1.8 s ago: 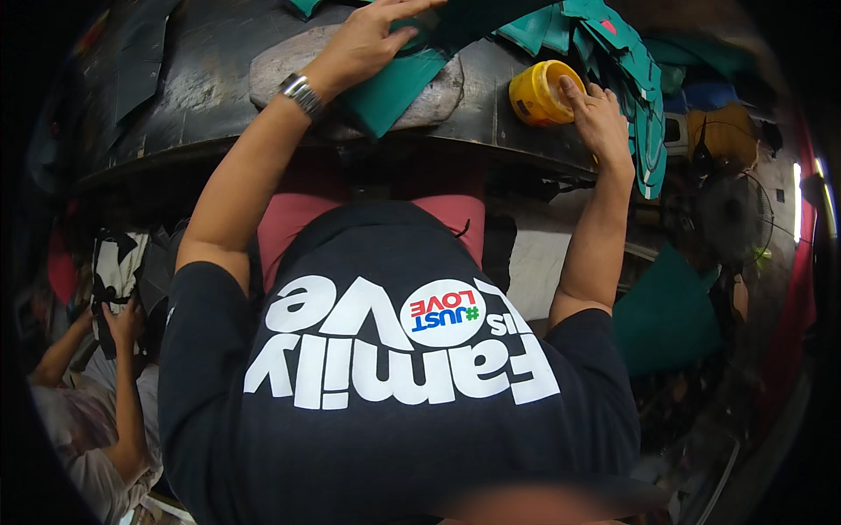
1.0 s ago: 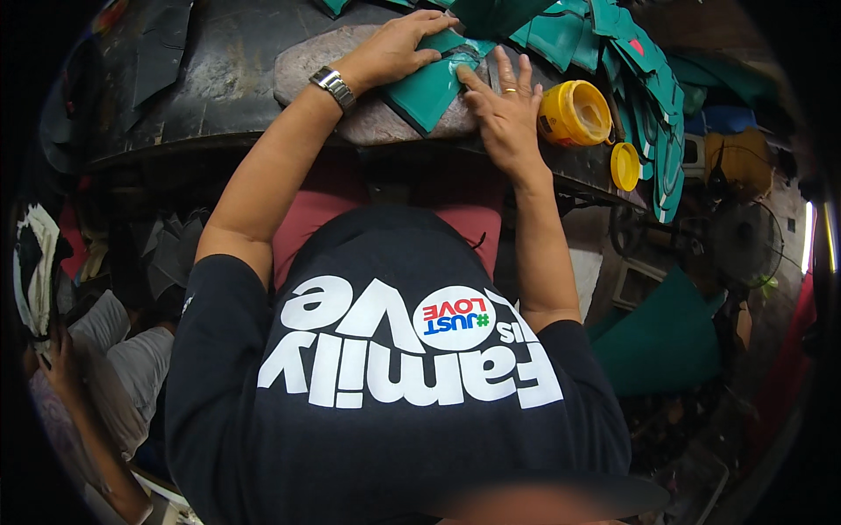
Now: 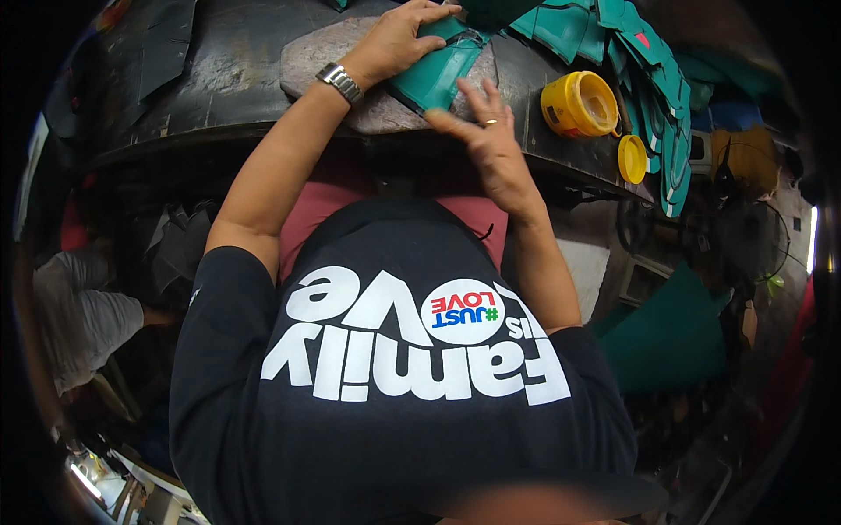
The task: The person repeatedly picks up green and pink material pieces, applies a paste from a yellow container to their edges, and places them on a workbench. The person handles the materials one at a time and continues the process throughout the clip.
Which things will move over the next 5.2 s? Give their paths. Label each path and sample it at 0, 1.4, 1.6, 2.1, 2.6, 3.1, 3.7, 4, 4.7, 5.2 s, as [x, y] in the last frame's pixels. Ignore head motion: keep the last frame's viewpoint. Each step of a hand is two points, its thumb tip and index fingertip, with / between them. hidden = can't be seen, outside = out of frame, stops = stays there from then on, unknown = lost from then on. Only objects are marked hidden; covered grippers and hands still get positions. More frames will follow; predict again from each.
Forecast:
green material piece: [457, 39] [443, 37] [442, 34] [475, 15] outside outside outside stops
green piece with pink end: hidden hidden hidden hidden hidden hidden hidden hidden outside [396, 99]
stack of black material pieces: [167, 42] [167, 42] [167, 42] [167, 42] [167, 42] [167, 42] [174, 33] [174, 26] [176, 29] [178, 34]
left hand: [439, 44]/[457, 8] [418, 55]/[434, 19] [418, 57]/[436, 17] [420, 43]/[434, 5] outside outside [223, 10]/outside [207, 8]/outside outside [405, 88]/[430, 69]
right hand: [455, 148]/[435, 107] [472, 66]/[468, 42] [449, 77]/[456, 46] [503, 110]/[482, 93] [493, 96]/[531, 69] [491, 98]/[536, 71] [497, 99]/[538, 70] [498, 98]/[539, 69] [620, 113]/[609, 97] [621, 78]/[616, 103]

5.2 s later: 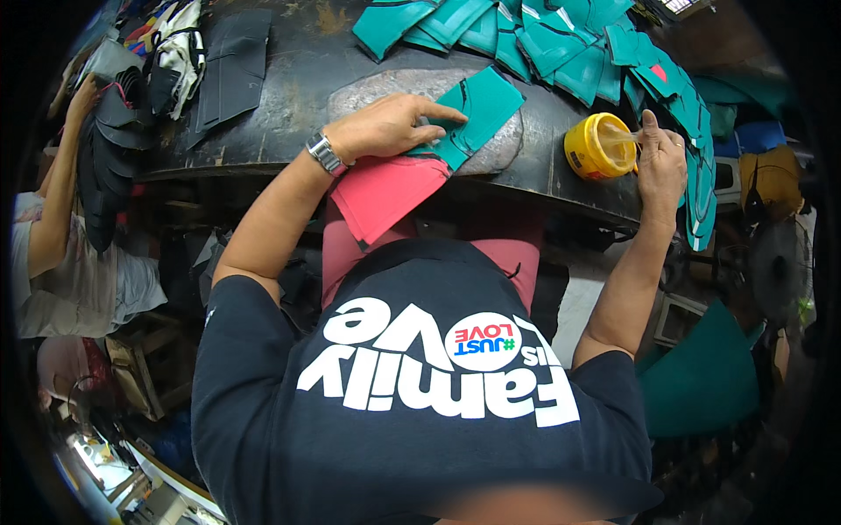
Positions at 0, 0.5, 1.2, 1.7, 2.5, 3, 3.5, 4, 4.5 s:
green piece with pink end: [431, 147] [416, 153] [413, 158] [413, 156] [419, 158] [411, 166] [413, 168] stops
left hand: [439, 137]/[461, 118] [414, 145]/[441, 121] [426, 131]/[446, 108] [425, 132]/[445, 109] [423, 133]/[445, 109] [417, 144]/[439, 121] [421, 143]/[441, 119] [425, 143]/[444, 120] [418, 157]/[427, 136]
right hand: [635, 115]/[635, 140] [533, 158]/[517, 156] [484, 130]/[498, 93] [428, 217]/[424, 162] [460, 183]/[469, 140] [609, 132]/[622, 138] [613, 138]/[624, 152] [507, 113]/[504, 96] [449, 138]/[495, 91]

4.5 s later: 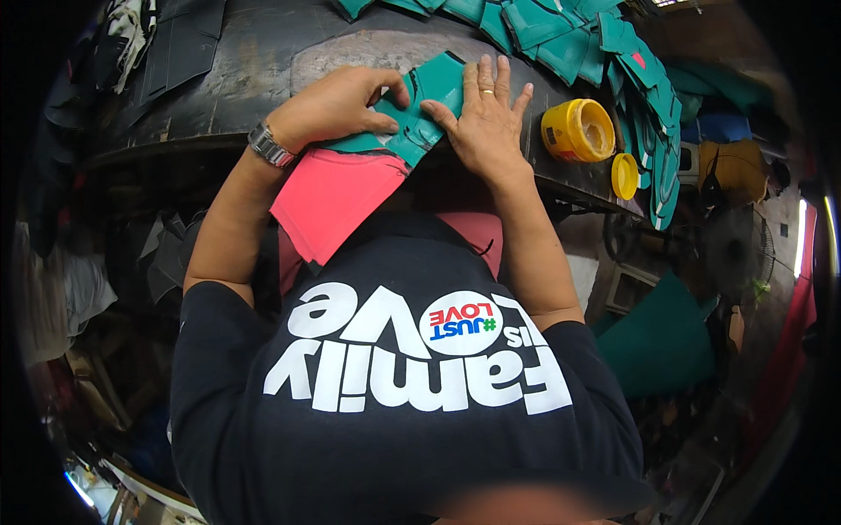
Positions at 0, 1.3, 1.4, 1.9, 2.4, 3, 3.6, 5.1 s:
green piece with pink end: [388, 142] [436, 53] [436, 54] [435, 57] [439, 58] [444, 42] [421, 44] [421, 39]
left hand: [390, 126]/[401, 103] [421, 61]/[449, 23] [420, 55]/[446, 29] [413, 67]/[449, 26] [419, 64]/[451, 28] [424, 47]/[453, 13] [415, 49]/[423, 12] [404, 64]/[413, 20]
right hand: [422, 107]/[474, 60] [591, 142]/[595, 173] [545, 138]/[531, 146] [444, 98]/[448, 55] [430, 191]/[411, 149] [435, 159]/[431, 121] [423, 163]/[413, 110] [456, 67]/[498, 39]

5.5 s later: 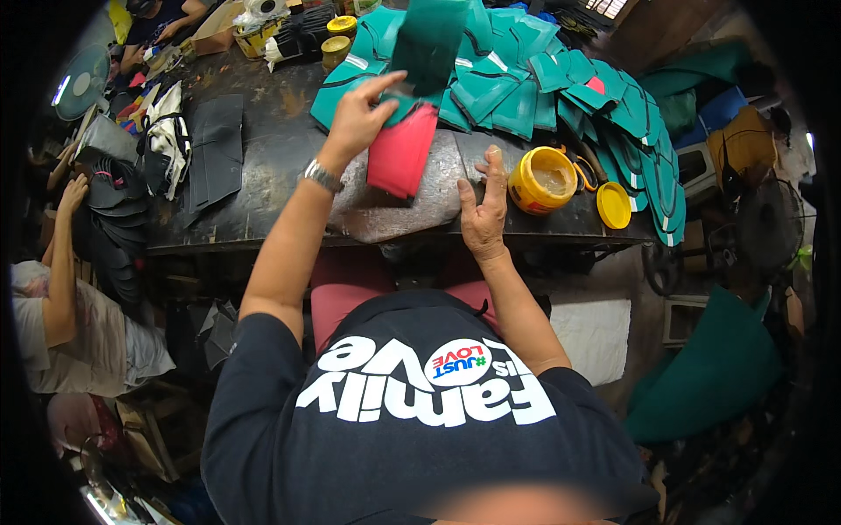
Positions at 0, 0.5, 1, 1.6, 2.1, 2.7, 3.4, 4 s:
green piece with pink end: [413, 100] [446, 77] [402, 128] stops
stack of black material pieces: [215, 152] [215, 152] [214, 154] [232, 152] [236, 147] [276, 143] [271, 145] [266, 163]
left hand: [396, 104]/[400, 72] [460, 94]/[463, 68] [247, 119]/[227, 104] [245, 126]/[215, 119] [235, 166]/[193, 166] [277, 161]/[228, 147] [318, 123]/[309, 94] [261, 120]/[240, 105]
right hand: [460, 180]/[492, 148] [457, 183]/[490, 148] [457, 187]/[483, 149] [458, 186]/[482, 148] [455, 186]/[480, 146] [451, 185]/[478, 146] [554, 158]/[563, 167] [556, 189]/[566, 183]

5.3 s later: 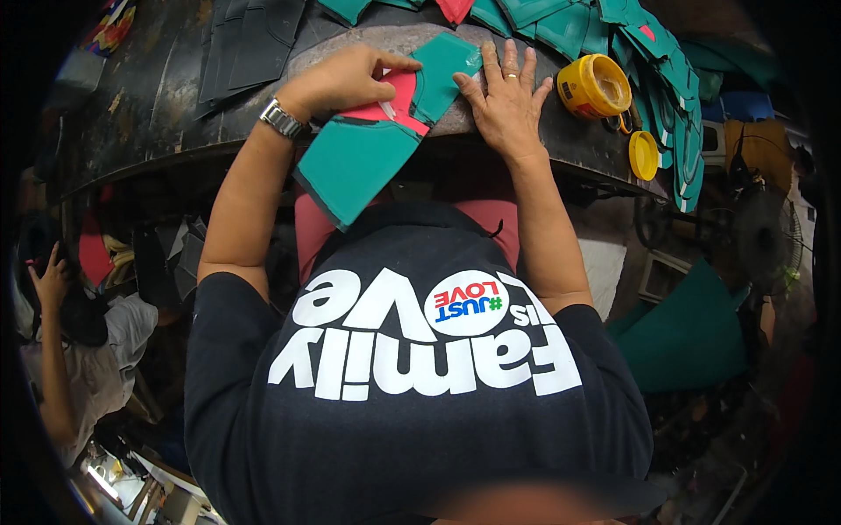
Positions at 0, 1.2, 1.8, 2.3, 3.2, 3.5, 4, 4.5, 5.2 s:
green piece with pink middle: [388, 121] [389, 115] [396, 130] [397, 132] [399, 134] [398, 131] [396, 131] [418, 89] [439, 67]
left hand: [380, 93]/[416, 66] [389, 92]/[415, 63] [396, 108]/[424, 77] [397, 112]/[420, 81] [399, 113]/[420, 83] [400, 110]/[422, 80] [399, 114]/[422, 83] [424, 71]/[437, 45] [436, 77]/[459, 27]
right hand: [456, 79]/[487, 44] [473, 88]/[482, 52] [605, 75]/[602, 67] [623, 70]/[633, 95] [411, 98]/[456, 42] [442, 73]/[469, 35] [421, 83]/[442, 44] [472, 94]/[459, 95] [462, 105]/[462, 64]

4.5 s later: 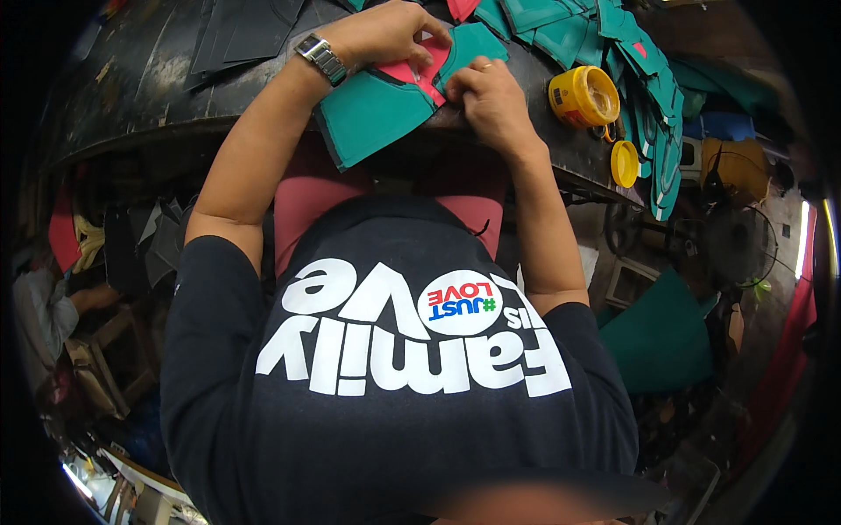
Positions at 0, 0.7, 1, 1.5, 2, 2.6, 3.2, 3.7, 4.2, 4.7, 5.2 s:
green piece with pink middle: [414, 81] [438, 62] [434, 62] [438, 70] [475, 43] [475, 50] stops
left hand: [422, 64]/[438, 41] [436, 70]/[463, 26] [429, 69]/[465, 27] [425, 66]/[462, 33] [471, 45]/[503, 19] [468, 48]/[503, 18] [463, 49]/[502, 20] [459, 43]/[496, 22] [454, 38]/[483, 11] [449, 45]/[480, 16] [446, 44]/[480, 16]
right hand: [468, 91]/[454, 91] [455, 102]/[460, 61] [445, 115]/[441, 72] [417, 146]/[412, 98] unknown

